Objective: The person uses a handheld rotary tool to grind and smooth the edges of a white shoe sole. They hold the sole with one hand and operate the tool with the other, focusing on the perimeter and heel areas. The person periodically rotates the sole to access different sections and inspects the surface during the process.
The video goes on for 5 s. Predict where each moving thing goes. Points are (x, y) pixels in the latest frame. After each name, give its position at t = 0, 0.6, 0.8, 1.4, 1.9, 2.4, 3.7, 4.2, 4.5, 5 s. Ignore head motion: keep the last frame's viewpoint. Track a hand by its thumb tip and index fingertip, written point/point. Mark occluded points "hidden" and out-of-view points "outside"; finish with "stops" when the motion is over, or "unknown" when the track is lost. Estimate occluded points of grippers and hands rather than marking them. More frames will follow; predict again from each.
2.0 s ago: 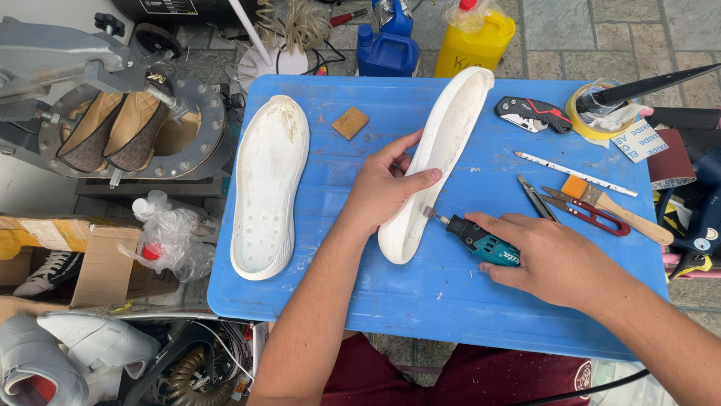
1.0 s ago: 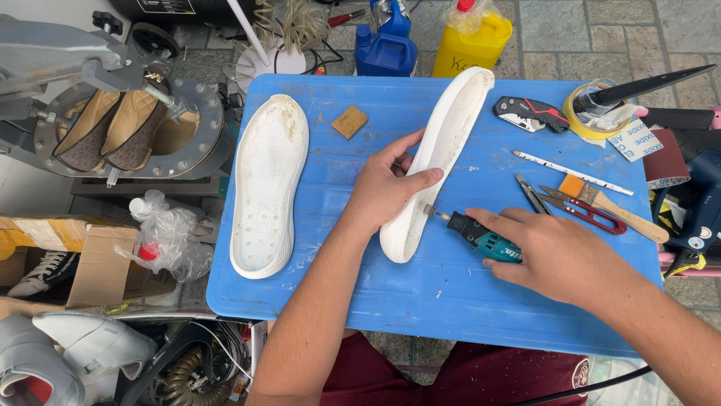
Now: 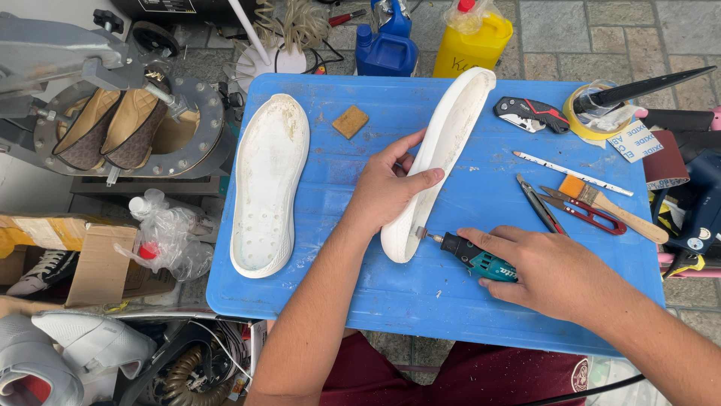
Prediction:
white shoe sole: (439, 162) (440, 163) (439, 161) (439, 164) (441, 164) (441, 164) (440, 162) (440, 162) (439, 113) (445, 116)
teal and black rotary tool: (495, 267) (494, 267) (499, 240) (496, 250) (506, 224) (501, 232) (501, 238) (496, 256) (506, 241) (501, 235)
left hand: (443, 176)/(428, 132) (442, 177)/(428, 134) (442, 176)/(428, 131) (445, 179)/(430, 133) (448, 180)/(433, 133) (447, 180)/(434, 133) (445, 178)/(431, 131) (432, 182)/(427, 130) (419, 163)/(414, 103) (428, 166)/(424, 107)
right hand: (486, 288)/(455, 229) (488, 288)/(456, 231) (488, 264)/(463, 201) (492, 272)/(462, 212) (506, 249)/(480, 189) (496, 258)/(469, 196) (491, 261)/(468, 199) (486, 279)/(457, 217) (490, 261)/(473, 198) (490, 252)/(469, 196)

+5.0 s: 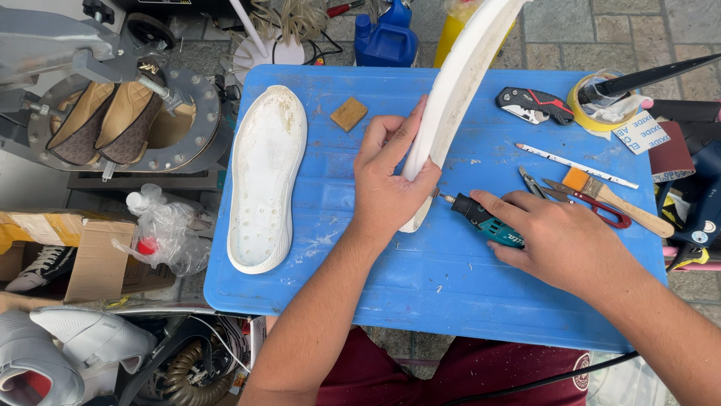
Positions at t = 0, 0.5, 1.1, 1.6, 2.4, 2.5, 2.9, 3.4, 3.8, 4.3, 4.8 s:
right hand: (493, 250)/(471, 192) (490, 249)/(467, 190) (491, 256)/(466, 196) (491, 256)/(465, 195) (495, 249)/(468, 190) (494, 249)/(467, 190) (493, 250)/(467, 192) (493, 251)/(467, 193) (492, 257)/(463, 199) (491, 254)/(465, 197) (488, 260)/(459, 203)

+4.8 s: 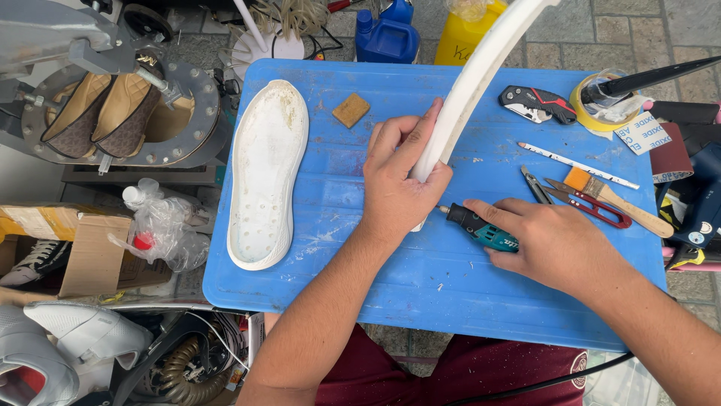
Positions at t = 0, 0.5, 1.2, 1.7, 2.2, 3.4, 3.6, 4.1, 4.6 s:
white shoe sole: (458, 109) (461, 110) (458, 110) (454, 109) (452, 110) (431, 172) (431, 172) (430, 183) (429, 143)
teal and black rotary tool: (498, 239) (506, 223) (502, 238) (502, 240) (500, 244) (537, 182) (530, 179) (522, 191) (539, 199)
left hand: (438, 164)/(439, 102) (439, 166)/(444, 102) (438, 163)/(439, 103) (436, 162)/(434, 101) (436, 161)/(434, 100) (504, 231)/(490, 209) (506, 248)/(490, 213) (420, 172)/(386, 147) (419, 163)/(409, 123)
right hand: (490, 259)/(462, 201) (498, 242)/(474, 183) (492, 256)/(466, 198) (491, 257)/(465, 200) (491, 262)/(463, 204) (537, 156)/(541, 125) (530, 156)/(535, 126) (516, 168)/(520, 136) (525, 200)/(518, 144)

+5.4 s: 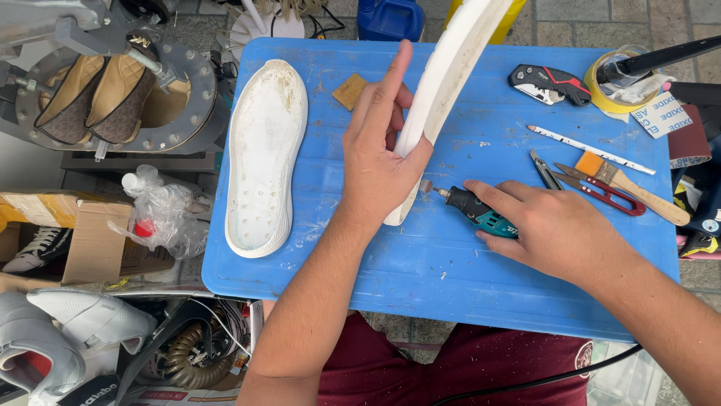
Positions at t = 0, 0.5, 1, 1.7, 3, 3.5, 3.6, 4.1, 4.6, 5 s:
white shoe sole: (434, 101) (432, 99) (430, 99) (427, 96) (420, 95) (419, 95) (417, 96) (440, 92) stops
teal and black rotary tool: (498, 224) (489, 223) (486, 226) (485, 229) (489, 222) (489, 223) (488, 229) (504, 208) stops
left hand: (416, 140)/(404, 59) (419, 139)/(422, 74) (418, 134)/(418, 72) (418, 132)/(413, 69) (414, 127)/(406, 67) (414, 128)/(404, 65) (415, 127)/(401, 65) (422, 134)/(416, 79) stops
right hand: (477, 240)/(464, 181) (471, 238)/(455, 182) (470, 241)/(454, 187) (471, 247)/(452, 190) (477, 237)/(458, 182) (476, 238)/(458, 184) (478, 244)/(455, 190) (491, 221)/(480, 169) (490, 221)/(470, 164) (488, 223)/(470, 168)

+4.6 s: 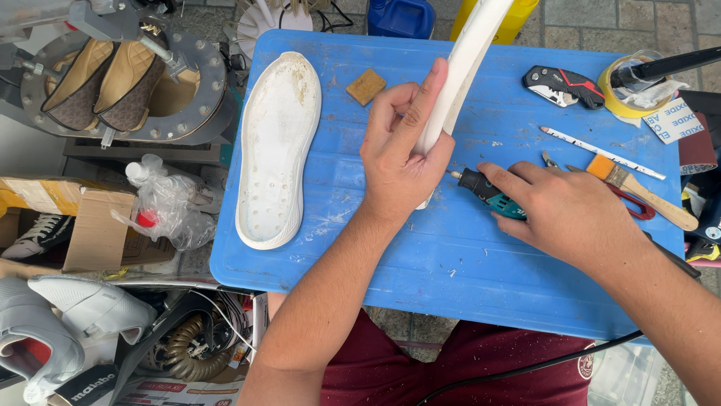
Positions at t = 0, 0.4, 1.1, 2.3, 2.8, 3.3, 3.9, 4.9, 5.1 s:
left hand: (440, 130)/(439, 75) (440, 131)/(442, 78) (436, 128)/(436, 75) (437, 125)/(433, 69) (437, 124)/(433, 73) (437, 124)/(433, 73) (438, 123)/(431, 70) (438, 127)/(422, 78) (437, 127)/(422, 77)
right hand: (500, 221)/(482, 164) (498, 223)/(482, 168) (496, 229)/(478, 174) (499, 222)/(483, 169) (498, 222)/(483, 169) (498, 225)/(483, 171) (495, 230)/(481, 178) (498, 234)/(485, 180) (503, 229)/(491, 173)

